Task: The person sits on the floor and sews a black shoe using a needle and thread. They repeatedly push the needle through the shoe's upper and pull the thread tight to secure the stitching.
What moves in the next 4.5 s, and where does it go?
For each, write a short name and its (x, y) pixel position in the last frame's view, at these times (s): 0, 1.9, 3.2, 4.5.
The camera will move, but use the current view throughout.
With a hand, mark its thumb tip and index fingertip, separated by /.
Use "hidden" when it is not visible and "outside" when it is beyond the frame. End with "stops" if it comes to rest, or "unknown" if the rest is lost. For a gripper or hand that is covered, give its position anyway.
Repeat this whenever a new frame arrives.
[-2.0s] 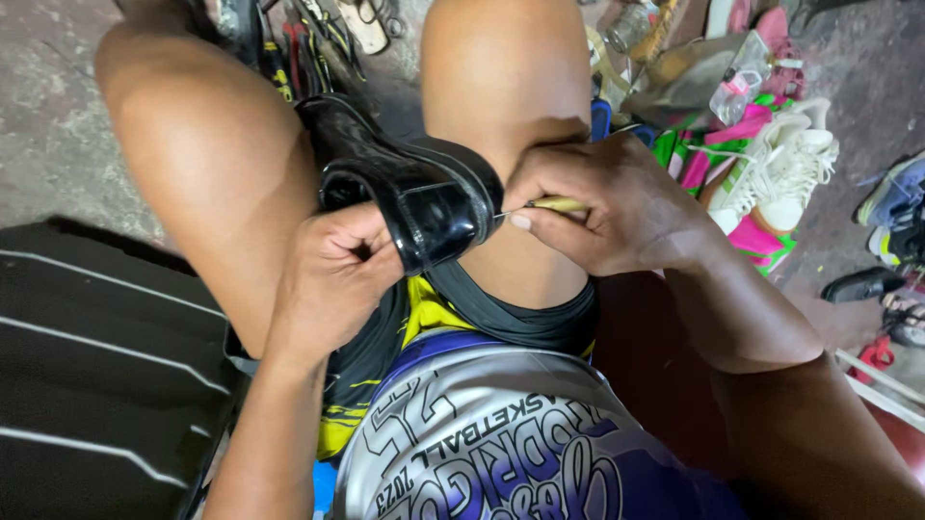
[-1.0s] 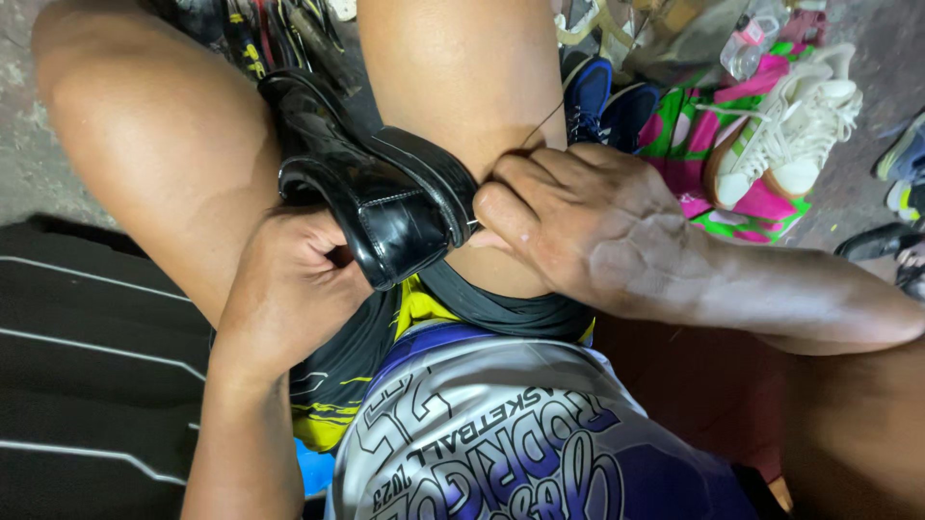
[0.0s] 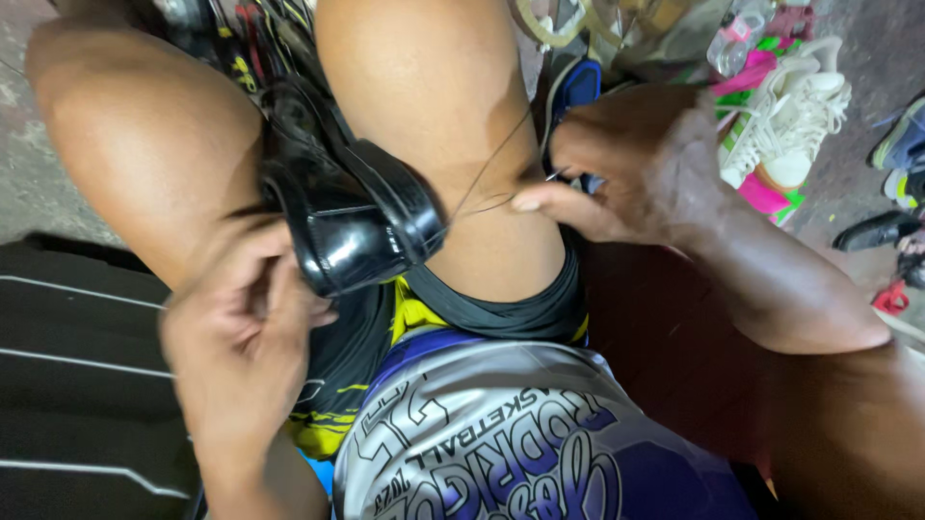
black leather shoe: (340, 195) (312, 171) (330, 181) (343, 188)
wooden-handled sewing awl: (561, 175) hidden (479, 218) (499, 212)
black thread: (484, 195) (463, 207) (268, 268) (460, 224)
left hand: (299, 266)/(306, 238) (501, 309)/(393, 148) (180, 296)/(149, 378) (386, 227)/(404, 213)
right hand: (525, 209)/(595, 174) (762, 27)/(740, 2) (411, 258)/(401, 166) (430, 254)/(420, 160)

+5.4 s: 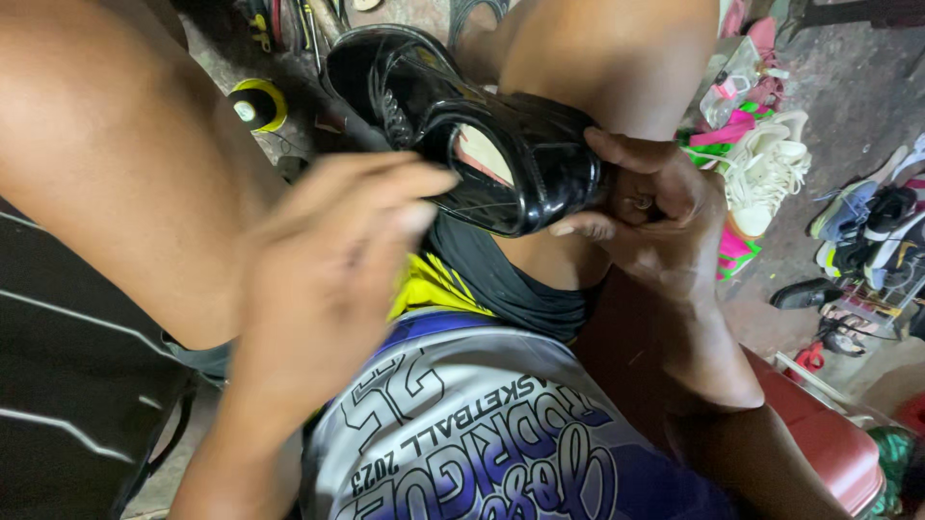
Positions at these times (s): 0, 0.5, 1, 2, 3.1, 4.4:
black leather shoe: (462, 133) (471, 153) (447, 147) (448, 177) (438, 149) (446, 81)
wooden-handled sewing awl: (636, 204) (584, 202) (590, 198) (558, 204) (654, 202) (531, 177)
black thread: (470, 202) (557, 180) (552, 197) hidden (558, 163) hidden
left hand: (403, 218)/(414, 195) (476, 196)/(460, 218) (436, 189)/(430, 196) (483, 223)/(468, 225) (428, 136)/(435, 152) (432, 176)/(443, 148)
right hand: (569, 226)/(603, 140) (515, 235)/(556, 102) (527, 239)/(563, 144) (512, 196)/(537, 208) (677, 143)/(652, 150) (575, 195)/(546, 156)

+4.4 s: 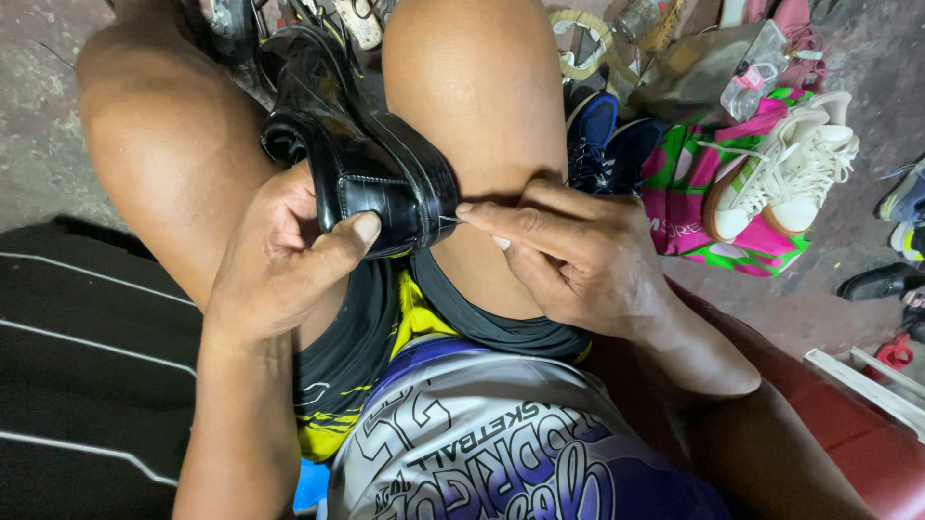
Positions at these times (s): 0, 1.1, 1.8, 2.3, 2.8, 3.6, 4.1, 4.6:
black leather shoe: (358, 152) (366, 169) (359, 173) (354, 184) (363, 169) (364, 158) (369, 168) (368, 176)
wooden-handled sewing awl: (462, 220) (481, 234) (469, 234) (485, 228) (535, 207) (541, 199) (517, 211) (505, 219)
left hand: (371, 231)/(380, 203) (448, 269)/(426, 228) (438, 266)/(415, 224) (438, 259)/(408, 219) (354, 252)/(329, 235) (351, 220)/(357, 224) (369, 218)/(374, 227) (398, 241)/(403, 234)
right hand: (511, 229)/(470, 200) (518, 234)/(492, 219) (484, 231)/(487, 226) (460, 226)/(483, 218) (487, 209)/(509, 210) (493, 198)/(518, 197) (494, 222)/(506, 216) (484, 224)/(506, 216)

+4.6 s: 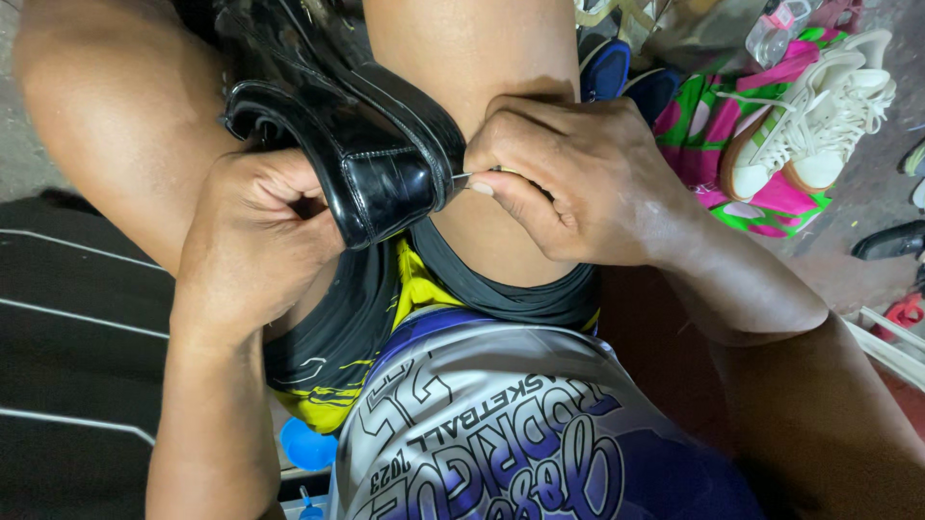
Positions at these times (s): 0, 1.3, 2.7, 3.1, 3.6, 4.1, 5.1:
black leather shoe: (340, 127) (311, 150) (311, 119) (311, 119) (311, 119) (312, 145) (335, 130)
wooden-handled sewing awl: (494, 173) (572, 155) (432, 213) (487, 210) (563, 207) (482, 192) (498, 184)
black thread: hidden (471, 184) (449, 239) (453, 204) (472, 202) (542, 119) (218, 169)
left hand: (379, 202)/(383, 194) (280, 219)/(290, 206) (490, 257)/(394, 133) (501, 277)/(391, 112) (263, 203)/(256, 166) (306, 209)/(254, 259) (376, 194)/(380, 170)
right hand: (471, 179)/(495, 171) (514, 182)/(588, 155) (467, 197)/(472, 180) (833, 4)/(831, 13) (552, 211)/(515, 152) (396, 234)/(412, 151) (419, 229)/(430, 129)

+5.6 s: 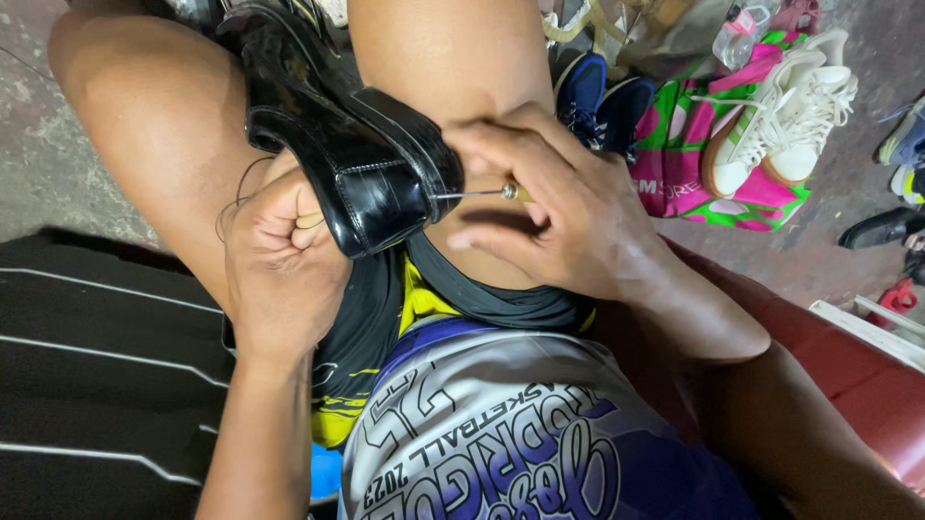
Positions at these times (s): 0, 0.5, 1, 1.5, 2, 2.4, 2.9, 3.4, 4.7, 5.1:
black leather shoe: (344, 142) (331, 148) (316, 151) (328, 154) (339, 148) (331, 145) (338, 155) (323, 149) (375, 132) (356, 128)
wooden-handled sewing awl: (509, 191) (529, 185) (435, 198) (578, 147) (456, 203) (451, 201) (448, 210) (439, 219) (571, 177) (574, 179)
black thread: (234, 195) (223, 206) (257, 216) (234, 217) (253, 209) (253, 209) (253, 209) (253, 209) (305, 237) hidden
left hand: (358, 208)/(350, 226) (363, 227)/(384, 194) (393, 219)/(388, 224) (337, 247)/(366, 198) (386, 227)/(381, 192) (404, 233)/(391, 197) (444, 251)/(396, 209) (426, 259)/(398, 226) (220, 311)/(201, 275) (409, 234)/(408, 218)
right hand: (459, 239)/(471, 142) (491, 197)/(505, 217) (380, 184)/(418, 199) (590, 82)/(549, 85) (491, 203)/(461, 181) (490, 206)/(458, 186) (516, 213)/(462, 200) (481, 220)/(452, 209) (524, 190)/(539, 173) (527, 190)/(540, 174)

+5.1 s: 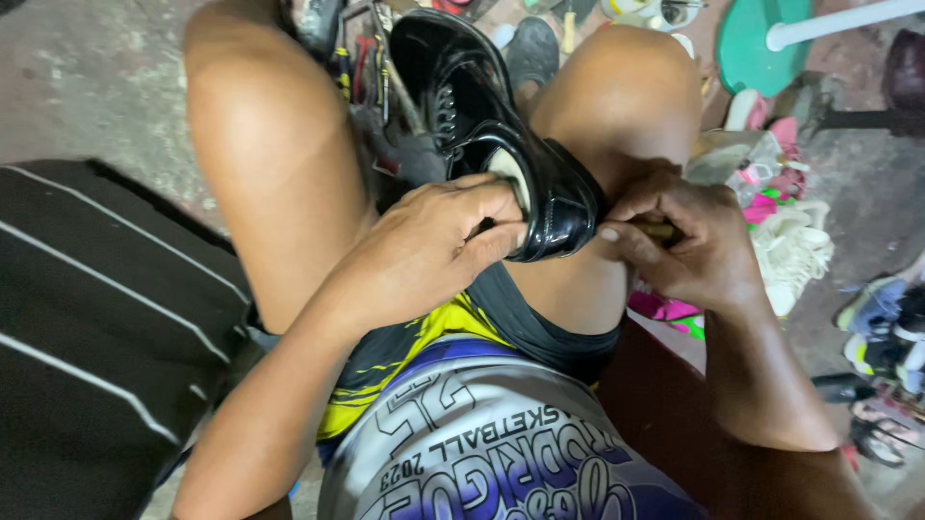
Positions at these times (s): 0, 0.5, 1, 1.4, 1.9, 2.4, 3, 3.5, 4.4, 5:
black leather shoe: (491, 137) (473, 149) (469, 172) (460, 175) (446, 191) (526, 199) (448, 172) stops
wooden-handled sewing awl: (650, 228) (617, 223) (594, 227) (564, 231) (582, 236) (580, 254) (576, 277) (639, 285) (598, 301) (569, 313)
black thread: hidden hidden hidden (639, 177) (557, 232) (615, 236) (549, 252) (569, 288) (569, 237) (632, 234)
left hand: (516, 232)/(512, 220) (477, 219)/(476, 223) (488, 234)/(485, 244) (478, 244)/(481, 244) (452, 256)/(461, 260) (492, 262)/(496, 233) (528, 277)/(517, 271) (534, 301)/(552, 233) (547, 322)/(507, 199) (455, 276)/(452, 224)
right hand: (605, 229)/(621, 217) (583, 228)/(589, 221) (573, 229)/(589, 225) (565, 252)/(589, 227) (532, 259)/(605, 216) (482, 186)/(525, 141) (541, 306)/(593, 268) (588, 306)/(600, 292) (696, 192)/(707, 165) (580, 307)/(563, 264)

